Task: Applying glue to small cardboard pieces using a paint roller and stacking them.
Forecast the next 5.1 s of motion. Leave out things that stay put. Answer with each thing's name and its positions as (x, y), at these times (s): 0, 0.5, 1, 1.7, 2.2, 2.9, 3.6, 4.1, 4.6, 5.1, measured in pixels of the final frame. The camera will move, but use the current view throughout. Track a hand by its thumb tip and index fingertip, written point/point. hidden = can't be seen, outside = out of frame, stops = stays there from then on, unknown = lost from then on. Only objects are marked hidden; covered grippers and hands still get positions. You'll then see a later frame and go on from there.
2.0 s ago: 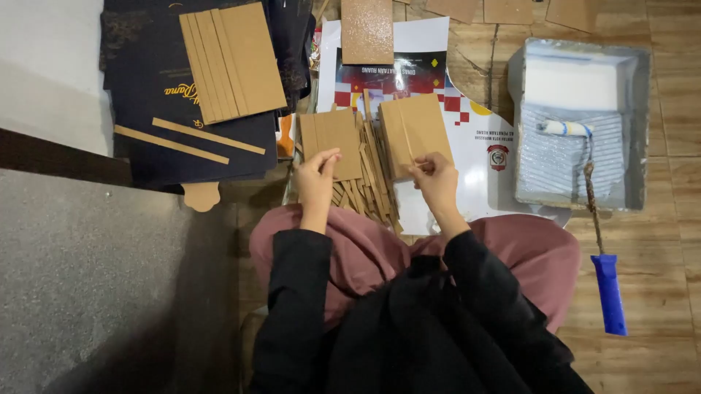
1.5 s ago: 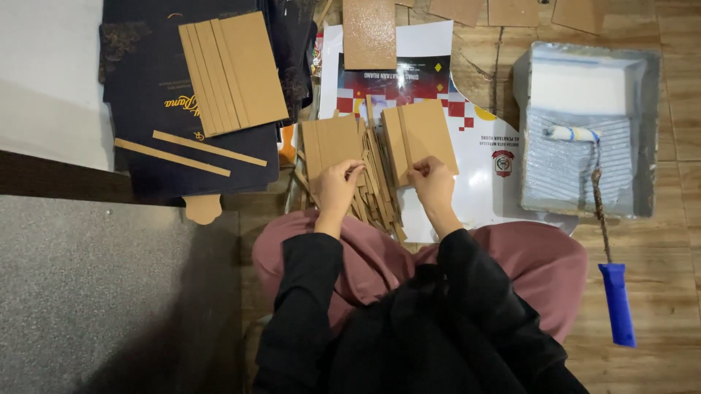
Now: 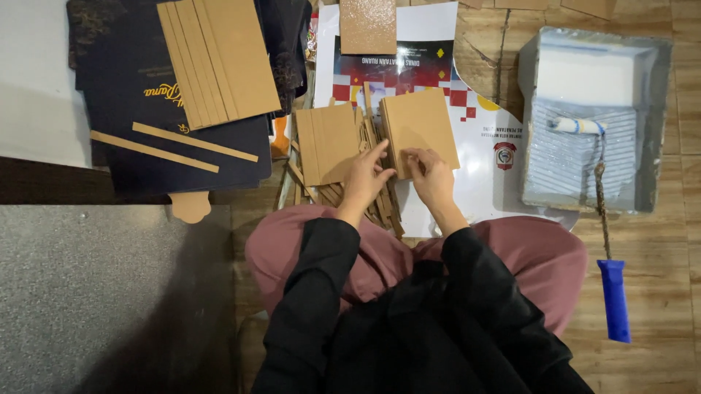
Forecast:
thin cardboard strip: hidden hidden (383, 174) (391, 162) (395, 136) stops
thin cardboard strip: hidden hidden hidden hidden hidden hidden (377, 177) (378, 175) (373, 170) (413, 128)
left hand: (393, 173)/(387, 142) (359, 154)/(355, 137) (358, 148)/(356, 136) (386, 162)/(384, 158) (390, 164)/(386, 138) (392, 165)/(392, 141) (355, 148)/(356, 131) (364, 159)/(366, 151) (377, 159)/(382, 160) (384, 167)/(380, 140)
right hand: (409, 161)/(406, 154) (383, 195)/(390, 187) (393, 202)/(392, 200) (391, 181)/(395, 175) (409, 152)/(409, 145) (407, 151)/(407, 146) (383, 207)/(392, 202) (390, 210)/(395, 206) (391, 199)/(396, 192) (418, 150)/(424, 143)

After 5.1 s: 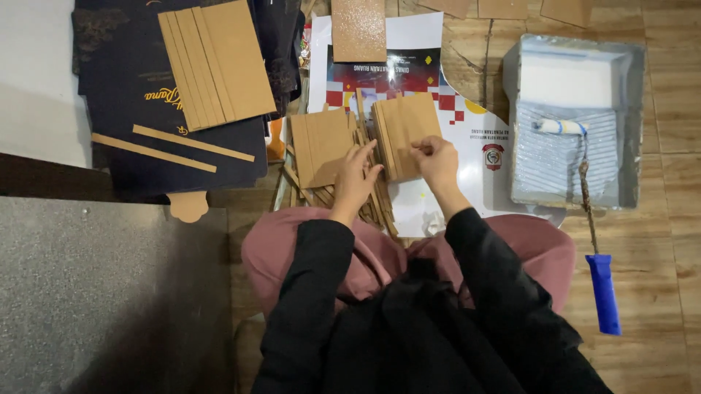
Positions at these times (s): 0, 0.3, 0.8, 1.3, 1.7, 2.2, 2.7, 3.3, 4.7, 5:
thin cardboard strip: (405, 130) (398, 136) stops
thin cardboard strip: hidden hidden hidden hidden hidden hidden hidden (375, 168) (385, 187) (382, 186)
left hand: (378, 166)/(373, 140) (384, 165)/(380, 139) (385, 166)/(382, 142) (353, 152)/(349, 134) (345, 157)/(340, 141) (350, 162)/(352, 151) (352, 165)/(354, 155) (345, 165)/(348, 155) (376, 179)/(374, 181) (381, 180)/(377, 181)
right hand: (410, 151)/(416, 145) (408, 150)/(410, 145) (405, 153)/(407, 148) (397, 186)/(401, 186) (378, 206)/(383, 205) (381, 201)/(385, 195) (394, 207)/(395, 206) (375, 211)/(385, 206) (407, 241)/(409, 242) (402, 240)/(405, 241)

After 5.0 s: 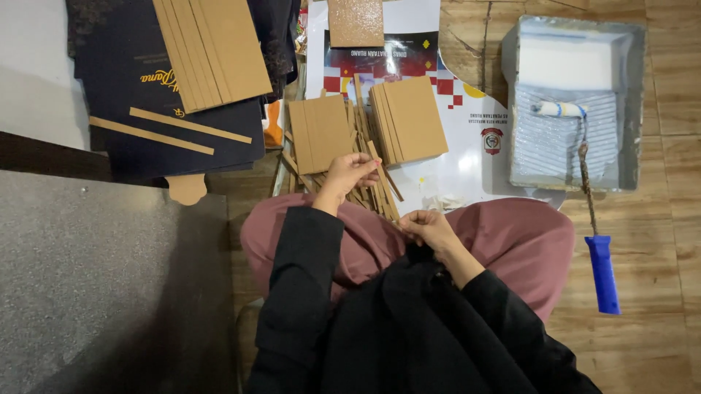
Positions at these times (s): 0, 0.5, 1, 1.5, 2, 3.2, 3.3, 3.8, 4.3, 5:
thin cardboard strip: (379, 169) (379, 167) (409, 110) (396, 118) stops
left hand: (378, 163)/(374, 164) (376, 158)/(374, 158) (383, 153)/(375, 124) (386, 153)/(380, 126) (386, 155)/(380, 128) (359, 143)/(352, 127) (342, 143)/(337, 127) (332, 139)/(325, 129) (337, 139)/(330, 129) (378, 170)/(373, 171)
right hand: (400, 223)/(403, 224) (387, 194)/(389, 187) (415, 129)/(417, 122) (407, 132)/(409, 123) (406, 135)/(408, 127) (405, 150)/(403, 152) (390, 176)/(389, 173) (374, 206)/(388, 197) (376, 195)/(381, 194) (387, 206)/(391, 195)

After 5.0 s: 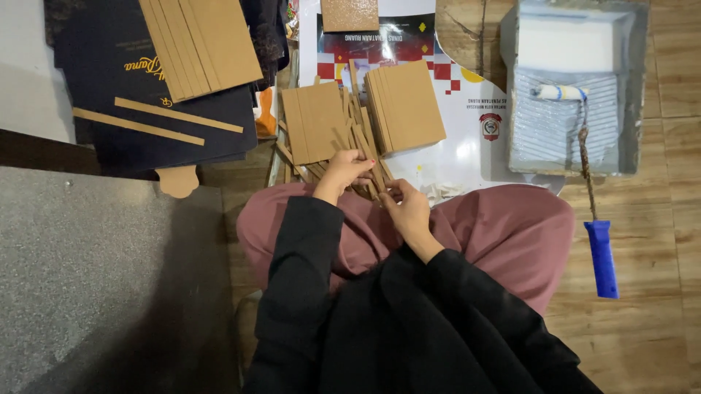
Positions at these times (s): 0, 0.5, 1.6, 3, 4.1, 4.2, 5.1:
brown cardboard panel: (405, 106) (405, 106) (405, 106) (406, 109) (416, 134) (417, 134) outside
thin cardboard strip: (376, 112) (376, 112) (376, 112) (376, 112) (387, 133) (388, 133) outside
thin cardboard strip: (381, 111) (381, 111) (381, 111) (381, 111) (393, 133) (394, 133) outside
thin cardboard strip: (387, 109) (387, 109) (387, 109) (387, 109) (398, 133) (399, 133) outside
thin cardboard strip: (392, 108) (392, 108) (392, 108) (392, 108) (405, 134) (405, 134) outside
thin cardboard strip: (369, 160) (374, 152) (399, 106) (400, 109) (409, 134) (410, 134) outside
left hand: (374, 161)/(370, 162) (374, 168)/(364, 160) (392, 155)/(377, 119) (398, 156)/(377, 122) (391, 157)/(383, 141) (387, 149)/(379, 136) (335, 115)/(343, 113)
right hand: (384, 197)/(388, 186) (384, 198)/(386, 193) (409, 134)/(411, 126) (442, 126)/(443, 120) (447, 169)/(448, 161) (447, 171)/(447, 162) outside

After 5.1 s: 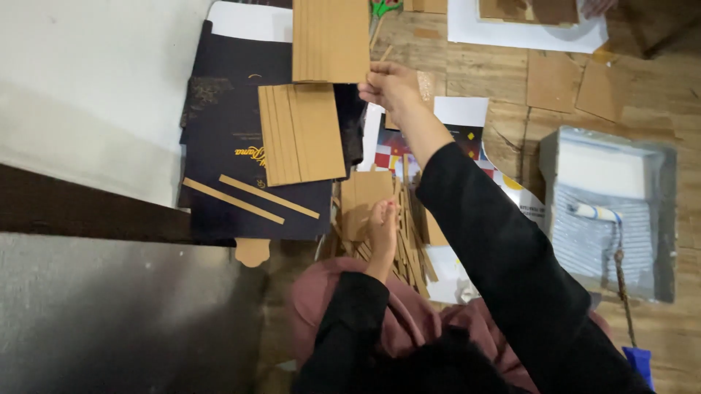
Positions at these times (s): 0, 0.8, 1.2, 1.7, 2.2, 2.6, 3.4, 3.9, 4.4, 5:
paint roller with blue handle: (623, 290) (623, 290) (623, 290) (623, 290) (623, 290) (615, 291) (645, 281) (619, 253) (648, 305) (519, 291)
brown cardboard panel: (331, 38) (297, 46) stops
glossy glue-coated cardboard panel: (421, 90) (421, 90) (413, 100) (480, 62) (508, 85) stops
left hand: (391, 205)/(396, 202) (381, 157)/(380, 146) (389, 138)/(378, 127) (450, 101)/(431, 93) (436, 192)/(426, 175) (428, 251)/(421, 228) (432, 251)/(428, 231) (432, 247)/(425, 230) (432, 243)/(424, 231) (437, 246)/(424, 232)
right hand: (369, 75)/(367, 68) (437, 128)/(435, 128) (429, 133)/(431, 130) (503, 103)/(501, 102) (617, 174)/(621, 170) (595, 300)/(624, 301) (661, 319)/(648, 286) (628, 282)/(620, 254) (670, 344)/(655, 312) (547, 353)/(531, 309)

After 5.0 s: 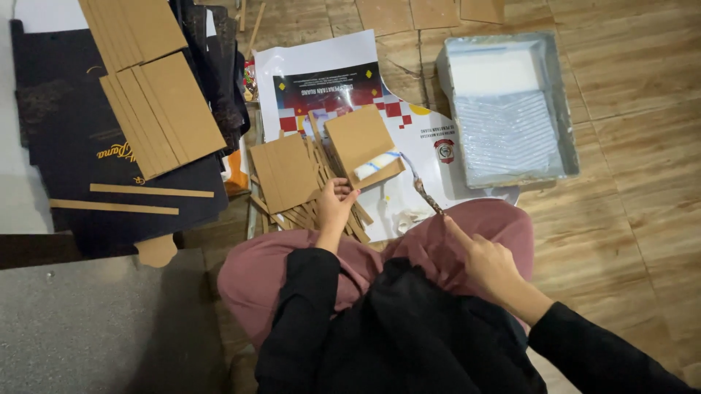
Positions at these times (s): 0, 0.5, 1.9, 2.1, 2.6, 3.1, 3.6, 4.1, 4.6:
paint roller with blue handle: (436, 208) (416, 183) (387, 170) (383, 168) (412, 215) (448, 224) (417, 163) (506, 194) (535, 173)
left hand: (358, 192)/(344, 182) (357, 192)/(345, 184) (318, 195)/(308, 182) (311, 195)/(299, 181) (303, 197)/(293, 180) (322, 191)/(315, 178) (352, 193)/(345, 180) stops
right hand: (469, 254)/(448, 220) (441, 224)/(422, 191) (414, 212)/(395, 179) (411, 210)/(393, 179) (444, 264)/(424, 230) (479, 275)/(460, 239) (438, 198)/(422, 170) (544, 242)/(540, 202) (547, 190)/(549, 181)

